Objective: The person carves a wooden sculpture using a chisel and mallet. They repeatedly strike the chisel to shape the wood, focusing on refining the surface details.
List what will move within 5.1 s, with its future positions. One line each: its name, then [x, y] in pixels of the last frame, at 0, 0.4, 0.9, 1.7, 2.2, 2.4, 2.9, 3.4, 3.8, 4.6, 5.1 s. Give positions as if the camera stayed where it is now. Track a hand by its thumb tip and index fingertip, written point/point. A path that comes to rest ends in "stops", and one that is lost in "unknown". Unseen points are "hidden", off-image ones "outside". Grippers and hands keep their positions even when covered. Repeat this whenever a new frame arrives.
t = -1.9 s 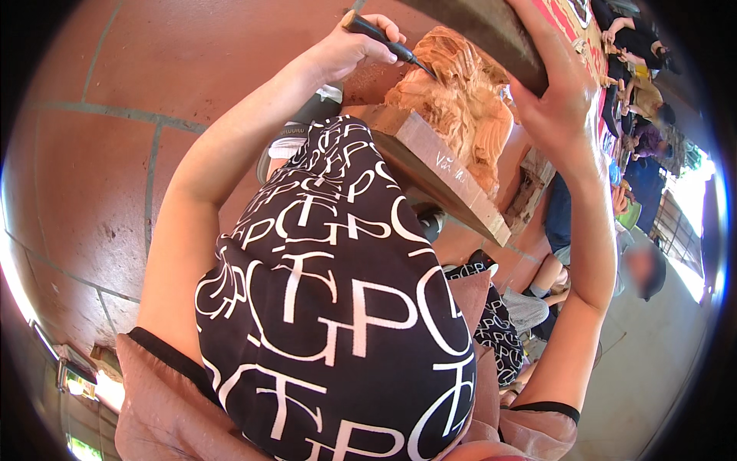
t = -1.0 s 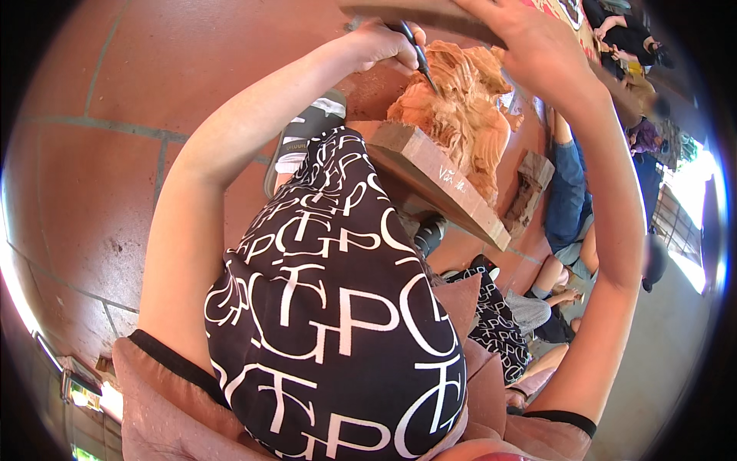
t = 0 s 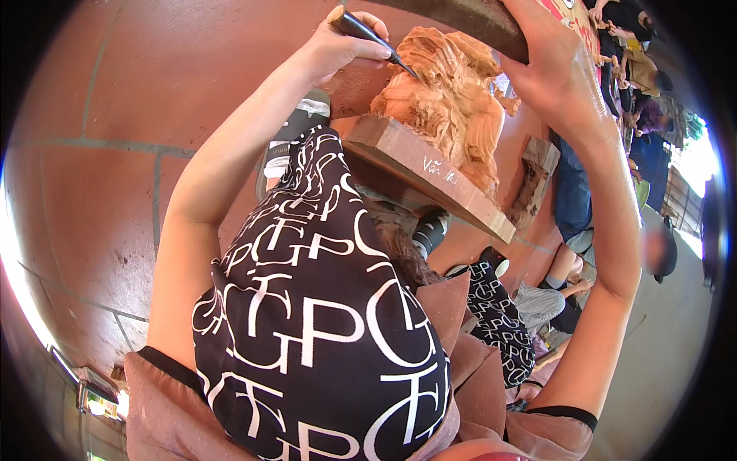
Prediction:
dark-handled chisel: [374, 40] [397, 48] [396, 38] [365, 42] [367, 43] [333, 26] [281, 41] [318, 63] [322, 37] [420, 86] [422, 78]
curved wooden mallet: [472, 16] [519, 38] [511, 40] [437, 26] [459, 34] [486, 72] [506, 198] [511, 195] [513, 194] [499, 108] [514, 118]
left hand: [383, 52]/[381, 39] [413, 71]/[414, 57] [410, 60]/[410, 41] [382, 55]/[385, 37] [377, 61]/[382, 47] [344, 42]/[351, 21] [276, 25]/[287, 28] [331, 71]/[326, 54] [338, 49]/[331, 33] [410, 101]/[424, 76] [419, 96]/[428, 72]
right hand: [501, 40]/outside [531, 70]/[534, 20] [529, 74]/[529, 29] [524, 80]/[518, 30] [526, 85]/[522, 39] [508, 134]/[518, 94] [490, 231]/[494, 216] [492, 234]/[496, 219] [493, 231]/[495, 215] [524, 166]/[531, 130] [517, 180]/[533, 142]

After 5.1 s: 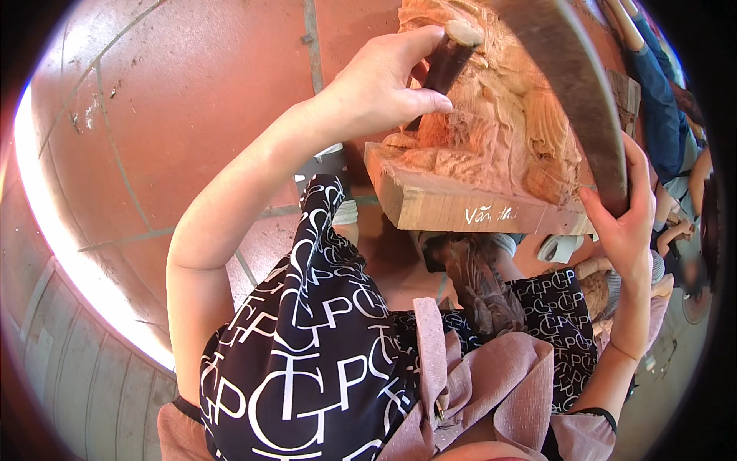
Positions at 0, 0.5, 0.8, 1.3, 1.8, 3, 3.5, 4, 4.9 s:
dark-handled chisel: [441, 75] [438, 77] [440, 84] [373, 60] [373, 73] [442, 82] [396, 105] [373, 89] [383, 155]
curved wooden mallet: [582, 92] [555, 85] [544, 72] [575, 163] [580, 149] stops
left hand: [445, 104]/[447, 61] [436, 108]/[448, 55] [436, 106]/[454, 58] [393, 91]/[386, 44] [392, 103]/[390, 61] [452, 113]/[450, 64] [438, 138]/[422, 97] [419, 124]/[402, 78] [442, 152]/[404, 133]
right hand: [595, 185]/[612, 130] [595, 174]/[609, 113] [597, 162]/[606, 98] [567, 240]/[571, 194] [561, 228]/[567, 192] [562, 222]/[565, 191] [561, 218]/[564, 188] stops

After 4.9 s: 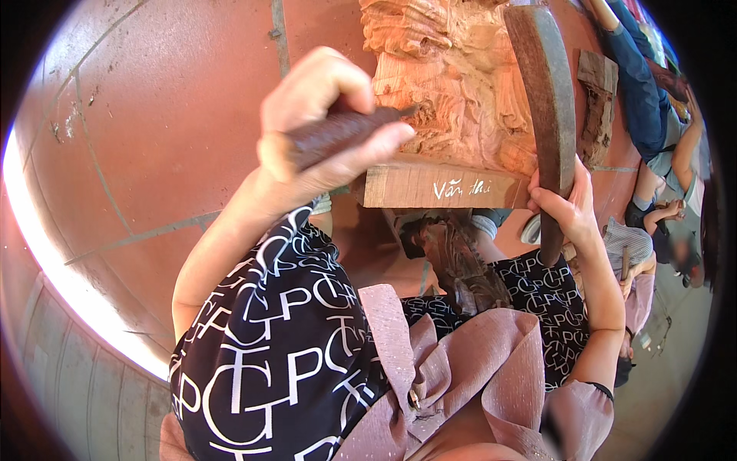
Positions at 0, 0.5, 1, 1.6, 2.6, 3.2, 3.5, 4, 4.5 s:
dark-handled chisel: [343, 134] [363, 156] [355, 149] [357, 147] [337, 109] [381, 67] [392, 86] [310, 94] [340, 143]
left hand: [403, 126]/[362, 110] [404, 145]/[394, 133] [397, 131]/[394, 126] [410, 143]/[406, 133] [393, 116]/[373, 104] [424, 100]/[406, 82] [436, 102]/[415, 96] [370, 96]/[354, 89] [381, 132]/[373, 127]

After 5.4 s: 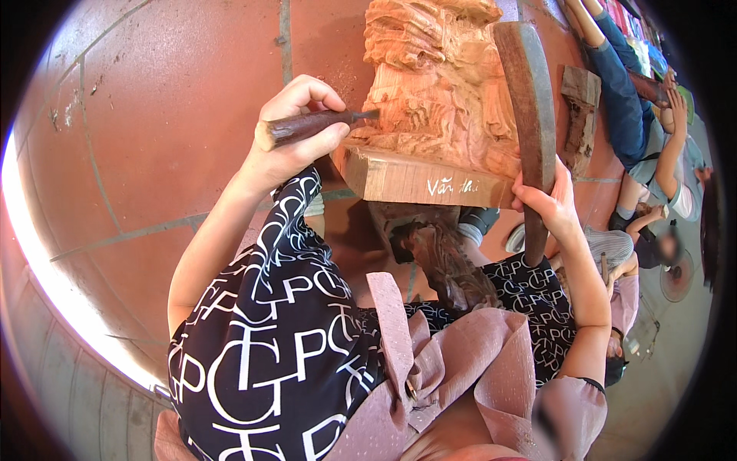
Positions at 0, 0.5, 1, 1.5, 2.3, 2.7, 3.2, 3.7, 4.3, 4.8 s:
dark-handled chisel: [313, 124] [322, 108] [304, 78] [255, 92] [469, 43] [556, 103] [559, 135] [562, 139] [565, 130] [575, 143]
curved wooden mallet: [534, 133] [535, 131] [533, 130] [526, 128] [574, 207] [559, 164] [580, 184] [576, 163] [575, 165] [596, 180]
left hand: [346, 129]/[340, 114] [343, 122]/[337, 100] [345, 98]/[344, 78] [283, 90]/[270, 76] [474, 70]/[464, 48] [548, 118]/[564, 110] [545, 147]/[566, 148] [547, 151]/[561, 149] [552, 150]/[570, 140] [556, 157]/[578, 152]
right hand: [524, 187]/[520, 159] [523, 193]/[519, 162] [524, 193]/[520, 163] [520, 190]/[515, 160] [553, 241]/[559, 219] [547, 207]/[550, 188] [559, 210]/[570, 186] [575, 208]/[596, 190] [572, 217]/[593, 192] [576, 214]/[601, 196]

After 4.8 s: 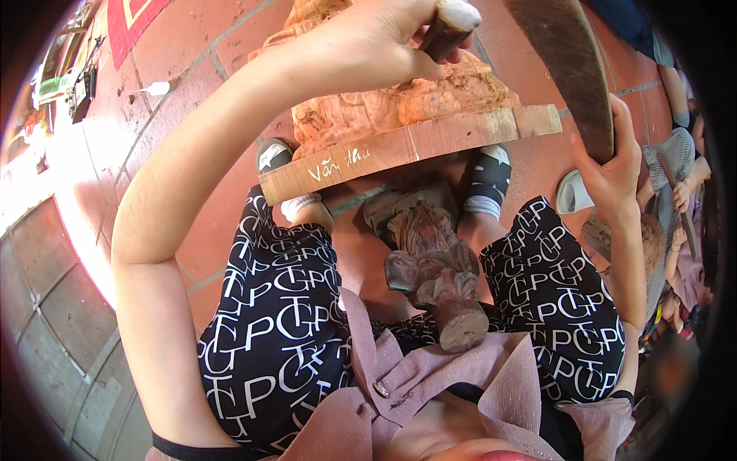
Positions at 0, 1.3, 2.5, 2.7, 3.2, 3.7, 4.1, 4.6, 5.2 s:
dark-handled chisel: [443, 37] [395, 30] [456, 64] [389, 36] [380, 26] [417, 40] [421, 33] [406, 39] [422, 42]
curved wooden mallet: [573, 69] [569, 71] [550, 75] [555, 76] [561, 77] [566, 80] [603, 82] [584, 84] [577, 78]
left hand: [435, 72]/[458, 43] [429, 44]/[440, 9] [437, 76]/[468, 54] [404, 61]/[431, 24] [393, 56]/[398, 15] [421, 61]/[428, 28] [429, 43]/[432, 6] [420, 40]/outside [444, 41]/[445, 4]
right hand: [577, 132]/[593, 88] [575, 140]/[584, 99] [577, 137]/[587, 92] [576, 140]/[584, 99] [572, 142]/[582, 96] [573, 141]/[585, 97] [576, 136]/[591, 97] [571, 141]/[587, 99] [575, 122]/[588, 78]

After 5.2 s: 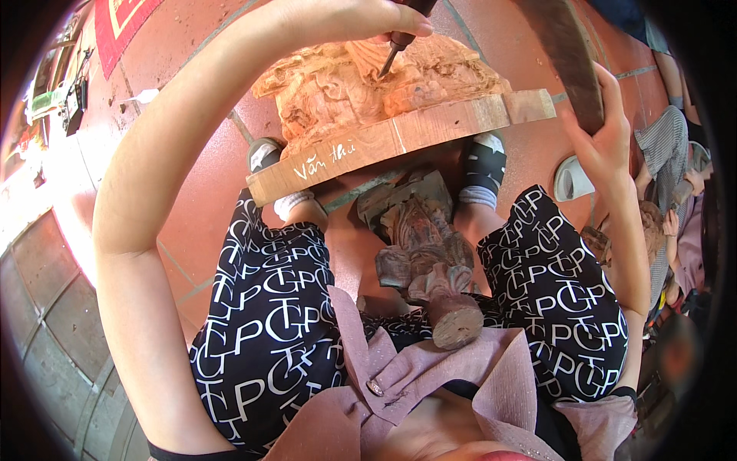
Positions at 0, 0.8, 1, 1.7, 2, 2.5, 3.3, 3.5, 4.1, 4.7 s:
dark-handled chisel: [404, 31] [418, 25] [420, 26] [482, 69] [476, 59] [464, 62] [365, 24] [388, 26] [415, 27] [415, 48]
curved wooden mallet: [569, 60] [597, 62] [600, 64] [626, 80] [596, 74] [556, 63] [560, 50] [560, 50] [588, 51] [599, 52]
left hand: [426, 28]/outside [427, 36]/outside [432, 46]/[456, 0] [458, 85]/[490, 66] [449, 81]/[482, 54] [438, 83]/[470, 47] [384, 50]/[390, 21] [400, 56]/[408, 28] [419, 56]/[434, 14] [412, 57]/[428, 14]
right hand: [569, 106]/[580, 60] [575, 112]/[588, 61] [575, 116]/[589, 68] [577, 123]/[597, 87] [574, 124]/[590, 81] [574, 116]/[584, 72] [562, 119]/[572, 72] [561, 122]/[572, 69] [568, 127]/[579, 78] [568, 126]/[585, 77]

